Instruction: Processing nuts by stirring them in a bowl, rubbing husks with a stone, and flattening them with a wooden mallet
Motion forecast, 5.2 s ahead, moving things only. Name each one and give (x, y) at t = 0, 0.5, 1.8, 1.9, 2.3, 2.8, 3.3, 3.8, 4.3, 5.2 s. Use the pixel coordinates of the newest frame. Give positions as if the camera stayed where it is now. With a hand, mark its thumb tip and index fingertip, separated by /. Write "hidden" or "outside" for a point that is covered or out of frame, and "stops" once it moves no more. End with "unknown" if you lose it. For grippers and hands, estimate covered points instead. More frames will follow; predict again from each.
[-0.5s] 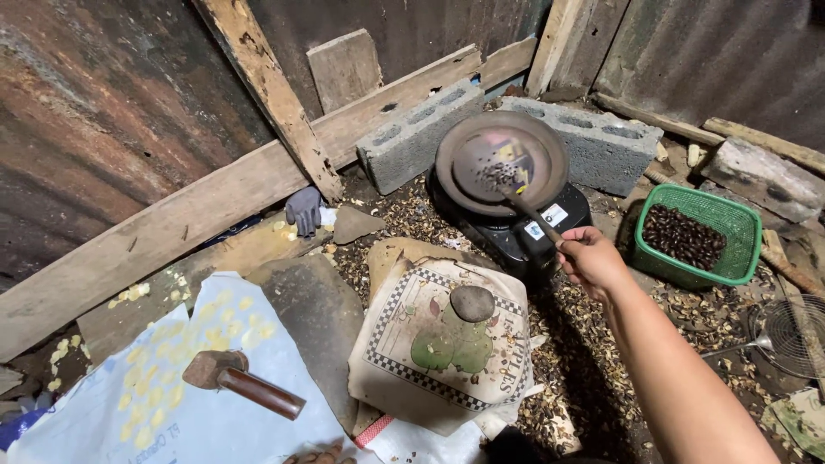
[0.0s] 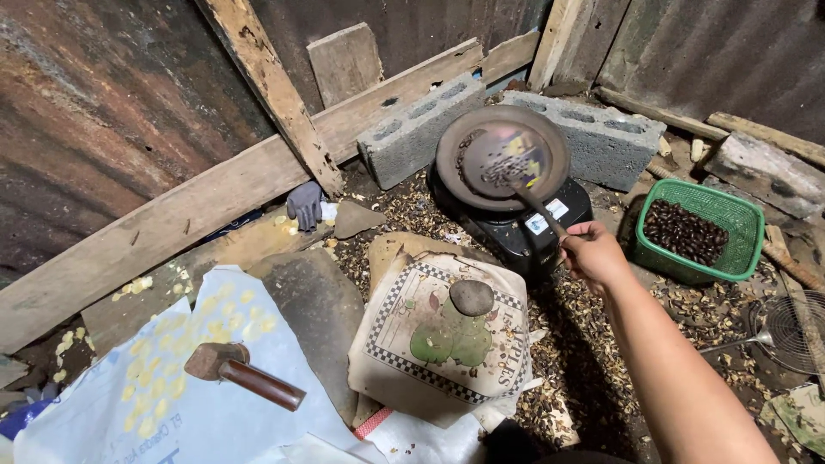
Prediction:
perforated metal skimmer with wooden handle: (516, 180) (505, 182) (505, 182) (499, 178) (499, 186) stops
round grey stone: (472, 298) (472, 298) (472, 298) (472, 298) (474, 295) (491, 325) (472, 328) (460, 324) (457, 319) (455, 318)
right hand: (563, 239)/(570, 232) (548, 239)/(552, 236) (547, 239)/(550, 233) (528, 240)/(527, 223) (465, 303)/(463, 284) (483, 333)/(493, 310) (466, 339)/(474, 316) (455, 337)/(458, 309) (450, 325)/(454, 305) (448, 327)/(453, 306)

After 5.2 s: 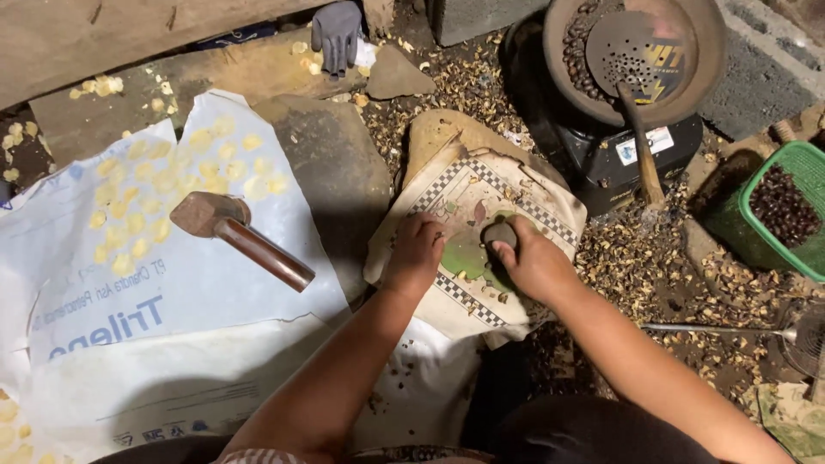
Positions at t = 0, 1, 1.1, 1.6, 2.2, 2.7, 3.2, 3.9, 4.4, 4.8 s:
round grey stone: (500, 237) (487, 235) (476, 243) (481, 245) (460, 240) (468, 238) (454, 218) (523, 226) (536, 234) (536, 234)
left hand: (444, 239)/(444, 230) (461, 244)/(462, 237) (454, 240)/(459, 231) (461, 242)/(455, 232) (427, 246)/(434, 235) (446, 257)/(425, 215) (453, 282)/(424, 214) (436, 277)/(427, 241) (465, 307)/(469, 297) (442, 233)/(453, 226)
right hand: (497, 249)/(507, 225) (486, 249)/(494, 219) (475, 258)/(477, 228) (481, 266)/(485, 240) (460, 255)/(457, 228) (465, 258)/(469, 228) (455, 232)/(457, 202) (515, 252)/(512, 206) (486, 269)/(488, 263) (475, 268)/(471, 261)

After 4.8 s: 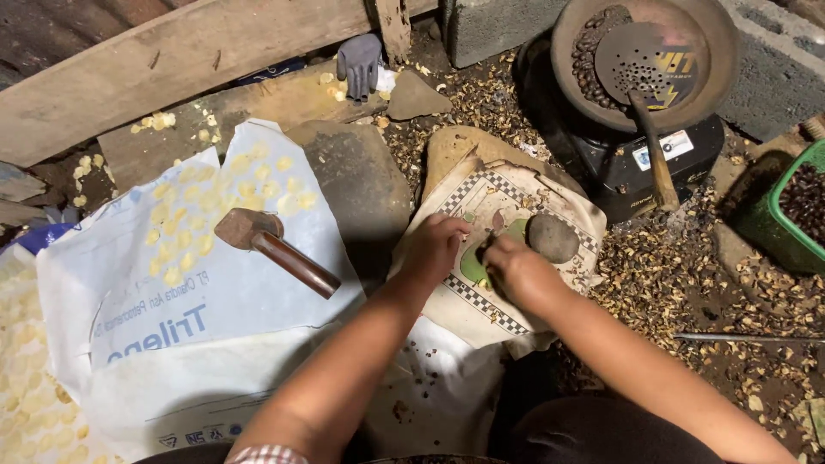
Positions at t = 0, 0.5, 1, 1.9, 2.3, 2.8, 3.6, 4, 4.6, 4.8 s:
mallet with brown handle: (273, 246) (273, 246) (273, 246) (273, 246) (273, 246) (273, 246) (273, 246) (273, 246) (342, 262) (341, 259)
handful of pale yellow nut kernels: hidden hidden hidden hidden hidden hidden (448, 256) (163, 181) hidden hidden
left hand: (458, 237)/(468, 230) (473, 235)/(475, 227) (438, 225)/(440, 208) (483, 253)/(471, 244) (479, 246)/(471, 242) (448, 230)/(452, 254) (452, 235)/(459, 238) (141, 141)/(179, 147) (215, 261)/(215, 254) (240, 254)/(242, 239)
right hand: (491, 270)/(487, 264) (485, 292)/(484, 281) (504, 255)/(497, 249) (494, 272)/(498, 261) (509, 258)/(508, 251) (498, 261)/(499, 252) (473, 248)/(482, 231) (362, 227)/(353, 213) (324, 283)/(354, 278) (323, 282)/(353, 277)

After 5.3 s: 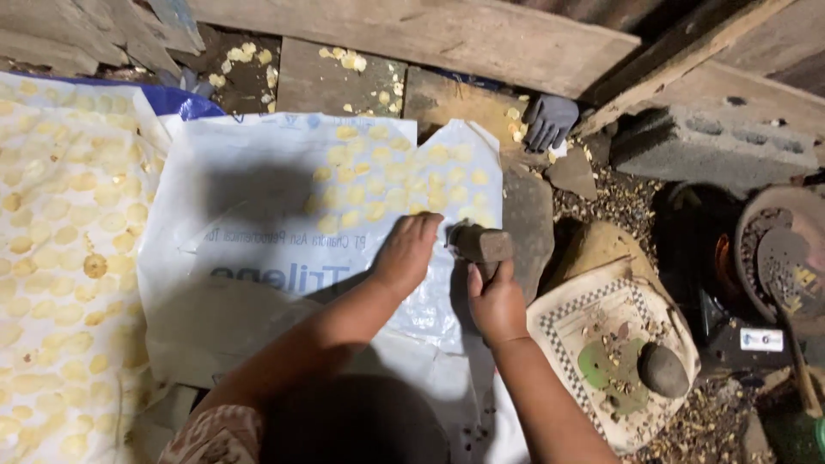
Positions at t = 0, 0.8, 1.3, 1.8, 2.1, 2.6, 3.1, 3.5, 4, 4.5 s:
mallet with brown handle: (485, 254) (488, 241) (465, 257) (467, 257) (478, 251) (463, 227) (457, 232) (504, 226) (464, 228) (435, 238)
left hand: (435, 237)/(441, 216) (426, 245)/(424, 242) (411, 234)/(406, 235) (400, 241)/(407, 233) (417, 233)/(419, 230) (410, 217)/(411, 191) (391, 243)/(389, 235) (413, 232)/(412, 228) (391, 254)/(383, 229) (370, 251)/(371, 245)
right hand: (471, 270)/(498, 268) (476, 257)/(504, 249) (453, 276)/(481, 273) (454, 275)/(480, 270) (465, 268)/(494, 259) (450, 245)/(477, 245) (445, 248)/(470, 251) (476, 244)/(486, 243) (447, 247)/(476, 254) (426, 260)/(454, 256)

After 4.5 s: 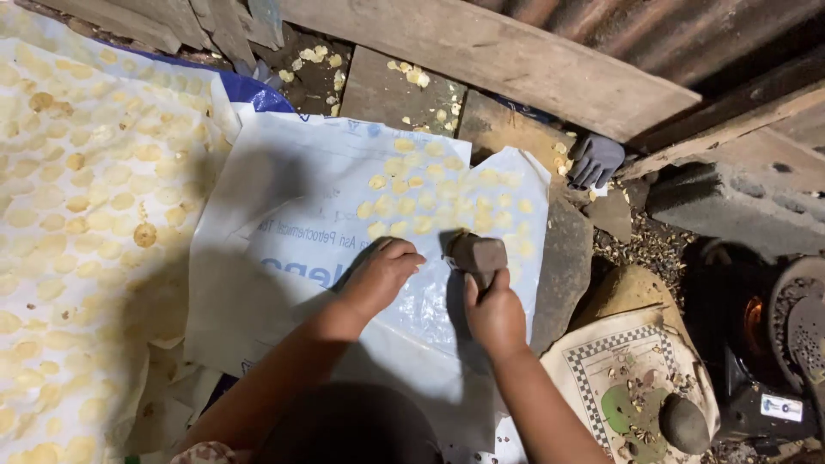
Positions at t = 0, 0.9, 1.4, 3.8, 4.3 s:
perforated metal skimmer with wooden handle: (813, 348) (813, 348) (813, 348) outside outside
mallet with brown handle: (480, 262) (461, 247) (460, 250) (501, 293) (501, 293)
left hand: (421, 265)/(422, 259) (407, 229)/(410, 215) (401, 230)/(392, 211) (483, 369)/(502, 344) unknown
right hand: (469, 282)/(495, 282) (451, 267)/(480, 263) (450, 269)/(478, 264) outside/(823, 439) outside

